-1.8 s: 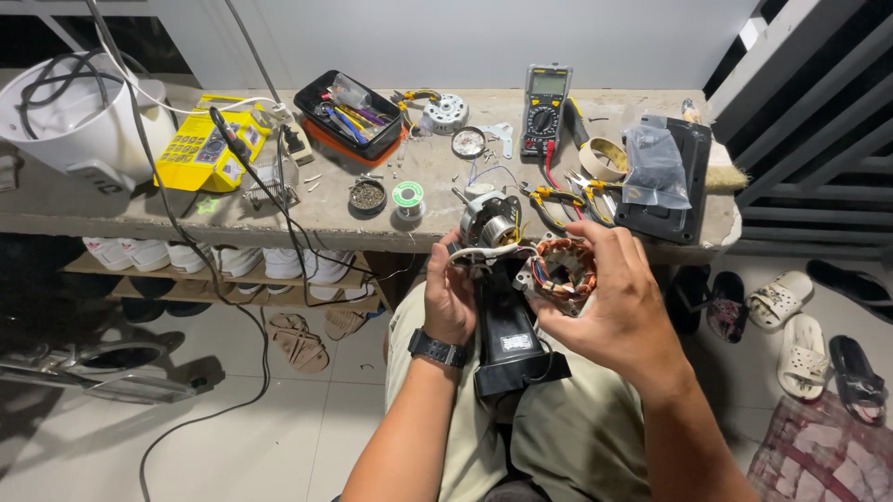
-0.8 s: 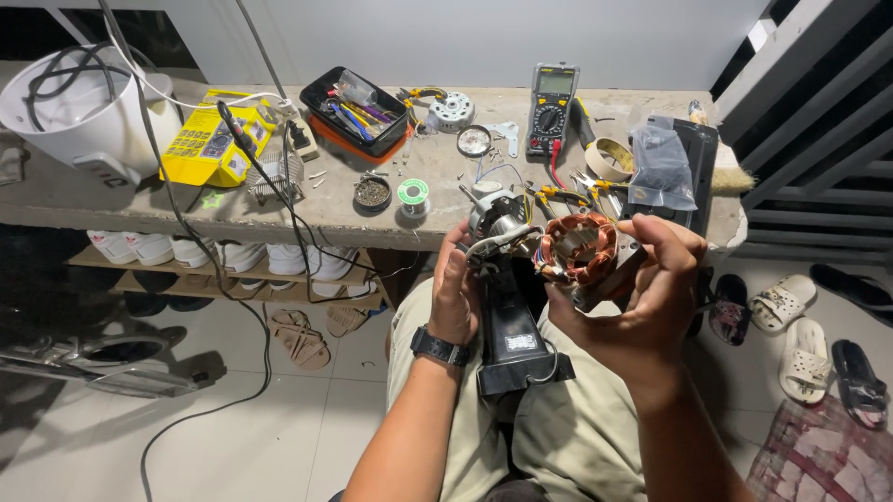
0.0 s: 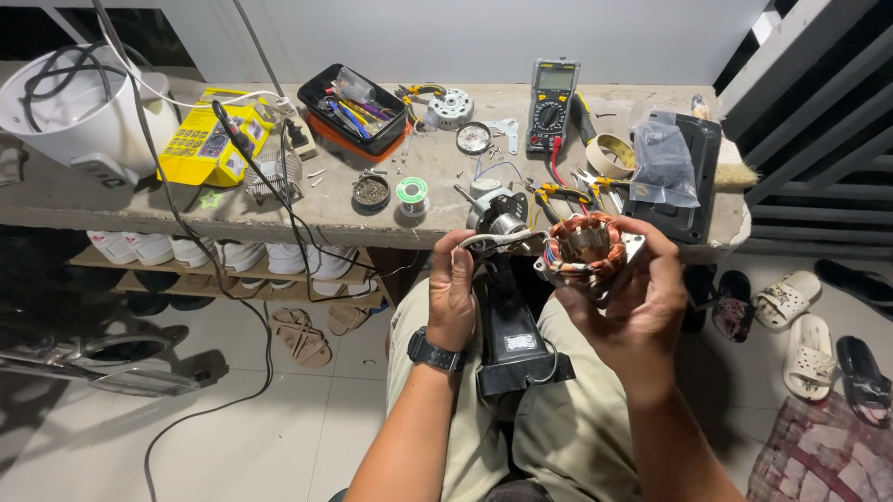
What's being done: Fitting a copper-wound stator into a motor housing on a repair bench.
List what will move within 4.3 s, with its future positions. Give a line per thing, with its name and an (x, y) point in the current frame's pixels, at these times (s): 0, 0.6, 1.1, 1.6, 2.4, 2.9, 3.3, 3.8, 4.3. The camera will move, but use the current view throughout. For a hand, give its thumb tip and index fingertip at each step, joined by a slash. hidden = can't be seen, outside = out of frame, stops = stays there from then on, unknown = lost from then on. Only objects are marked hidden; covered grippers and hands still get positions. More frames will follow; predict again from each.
copper-wound stator: (587, 251) (590, 255) (591, 262) (557, 261) (529, 261) (539, 263) (535, 266) (532, 262) (520, 261)
left hand: (461, 253)/(473, 239) (443, 260)/(454, 241) (451, 255)/(458, 235) (476, 287)/(473, 240) (462, 259)/(443, 223) (479, 229)/(472, 198) (474, 227)/(470, 196) (476, 233)/(470, 198) (475, 236)/(473, 200)
right hand: (555, 287)/(615, 225) (595, 277)/(607, 217) (623, 273)/(593, 223) (590, 239)/(547, 246) (574, 237)/(516, 247) (578, 233)/(533, 251) (576, 233)/(519, 252) (567, 233)/(518, 259) (553, 248)/(526, 239)

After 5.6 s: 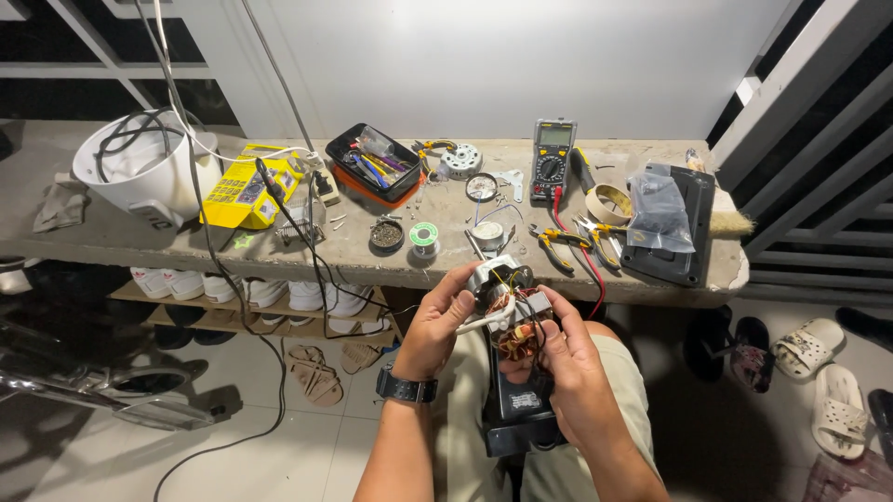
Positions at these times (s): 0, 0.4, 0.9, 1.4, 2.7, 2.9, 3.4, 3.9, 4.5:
copper-wound stator: (520, 323) (517, 324) (521, 320) (526, 315) (536, 309) (529, 308) (502, 295) stops
motor housing with rotor on black fan neck: (500, 282) (494, 282) (497, 281) (501, 279) (502, 277) (495, 274) (480, 259) stops
left hand: (469, 293)/(484, 266) (462, 249)/(476, 260) (482, 247)/(489, 255) (482, 244)/(484, 267) (477, 246)/(482, 261) (476, 244)/(481, 259) (475, 236)/(482, 242) (483, 238)/(488, 239) (476, 247)/(474, 248)
right hand: (546, 325)/(539, 291) (552, 319)/(535, 293) (547, 318)/(534, 288) (559, 305)/(537, 287) (568, 288)/(527, 311) (554, 288)/(520, 301) (525, 284)/(513, 269) (537, 288)/(521, 278) (536, 287)/(521, 275)

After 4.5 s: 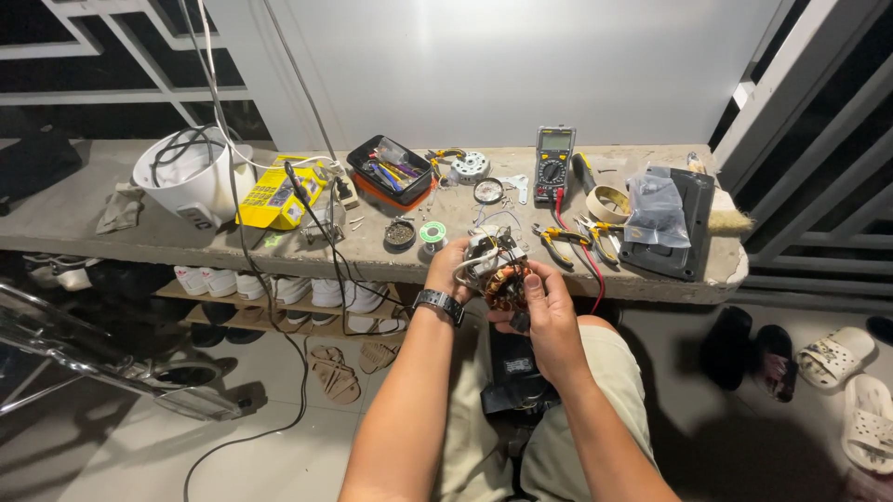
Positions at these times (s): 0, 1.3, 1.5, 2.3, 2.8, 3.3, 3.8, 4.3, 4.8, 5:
copper-wound stator: (505, 280) (531, 272) (535, 272) (544, 274) (541, 273) (533, 276) (529, 274) (525, 270) (534, 266) (535, 266)
left hand: (483, 244)/(481, 246) (463, 240)/(471, 253) (466, 239)/(475, 250) (468, 244)/(476, 248) (459, 255)/(464, 260) (486, 266)/(483, 242) (519, 277)/(512, 242) (519, 280)/(507, 237) (506, 264)/(512, 242) (497, 269)/(506, 249)
right hand: (533, 274)/(522, 266) (514, 294)/(534, 262) (516, 294)/(536, 264) (521, 294)/(550, 254) (520, 294)/(551, 253) (507, 296)/(547, 254) (506, 300)/(548, 254) (560, 282)/(548, 256) (527, 278)/(549, 246) (528, 279)/(560, 248)

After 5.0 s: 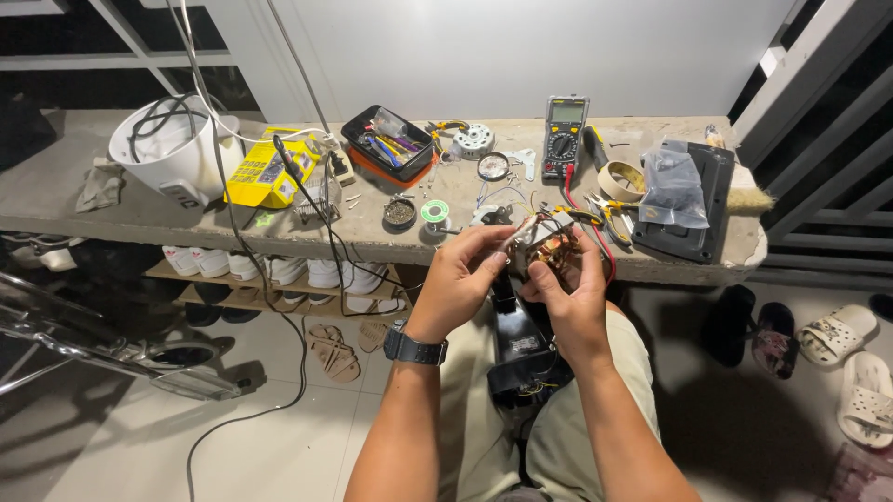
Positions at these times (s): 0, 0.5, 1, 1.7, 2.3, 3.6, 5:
copper-wound stator: (546, 248) (560, 253) (579, 264) (574, 269) (550, 294) (530, 312) (514, 290)
motor housing with rotor on black fan neck: (493, 220) (493, 220) (493, 220) (486, 251) (487, 257) (477, 257) (496, 248)
left hand: (506, 253)/(515, 231) (496, 247)/(499, 223) (470, 279)/(475, 265) (506, 266)/(487, 245) (484, 258)/(489, 243) (478, 266)/(493, 244) (473, 278)/(488, 248)
right hand: (538, 263)/(572, 228) (548, 270)/(585, 233) (571, 279)/(600, 247) (579, 287)/(586, 258) (572, 310)/(552, 278) (570, 312)/(524, 280) (552, 273)/(535, 264)

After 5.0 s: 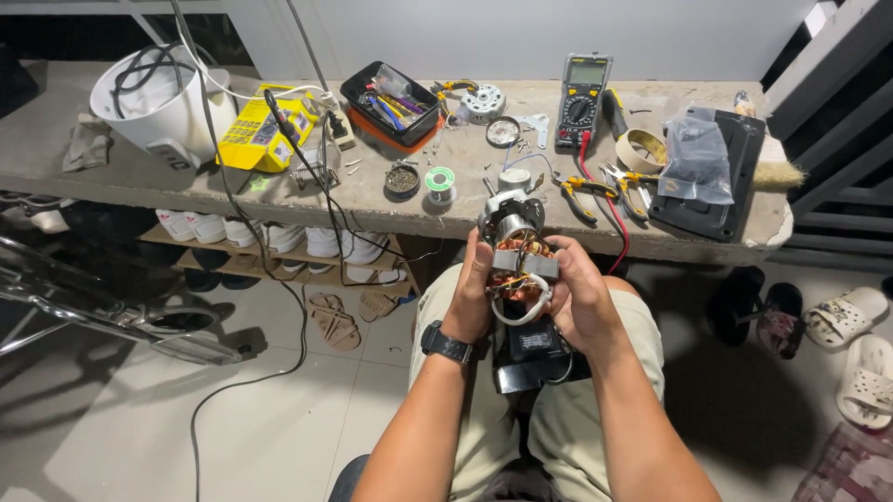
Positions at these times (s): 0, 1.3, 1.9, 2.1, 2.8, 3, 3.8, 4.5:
copper-wound stator: (523, 266) (519, 250) (514, 243) (514, 242) (512, 245) (513, 242) (535, 242) (535, 235)
left hand: (481, 252)/(497, 220) (508, 269)/(496, 212) (532, 270)/(498, 217) (532, 267)/(499, 215) (536, 266)/(500, 213) (537, 266)/(501, 215) (461, 254)/(504, 211) (472, 227)/(495, 235)
right hand: (565, 249)/(546, 239) (554, 233)/(555, 212) (564, 234)/(546, 215) (548, 240)/(549, 218) (545, 278)/(584, 234) (537, 275)/(551, 228) (548, 242)/(551, 225) (553, 229)/(558, 205)

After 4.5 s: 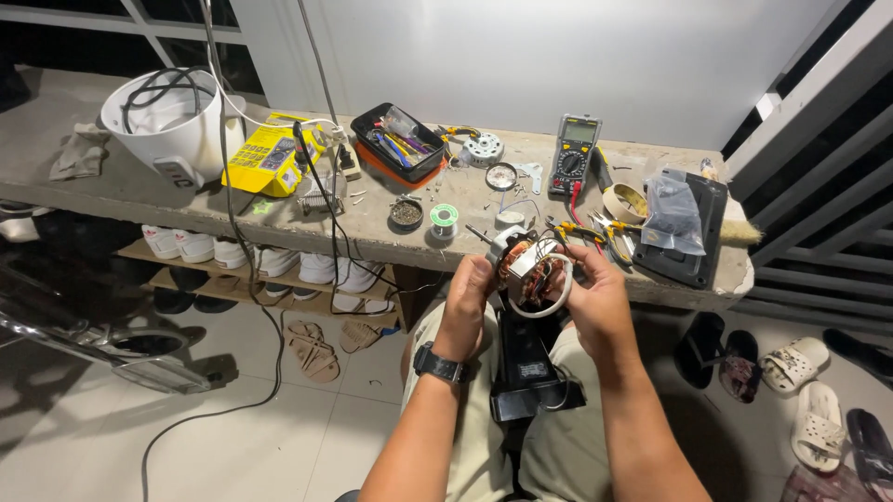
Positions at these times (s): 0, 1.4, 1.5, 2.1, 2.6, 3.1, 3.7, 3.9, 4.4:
left hand: (481, 261)/(500, 269) (481, 233)/(489, 243) (486, 235)/(493, 245) (492, 229)/(500, 242) (488, 229)/(497, 238) (541, 287)/(500, 238) (497, 270)/(500, 231) (510, 275)/(497, 239) (501, 272)/(493, 237)
right hand: (552, 267)/(556, 245) (504, 302)/(556, 235) (509, 296)/(562, 235) (508, 296)/(555, 249) (502, 295)/(554, 249) (503, 287)/(567, 246) (514, 301)/(566, 246) (508, 299)/(562, 247) (578, 294)/(589, 272)

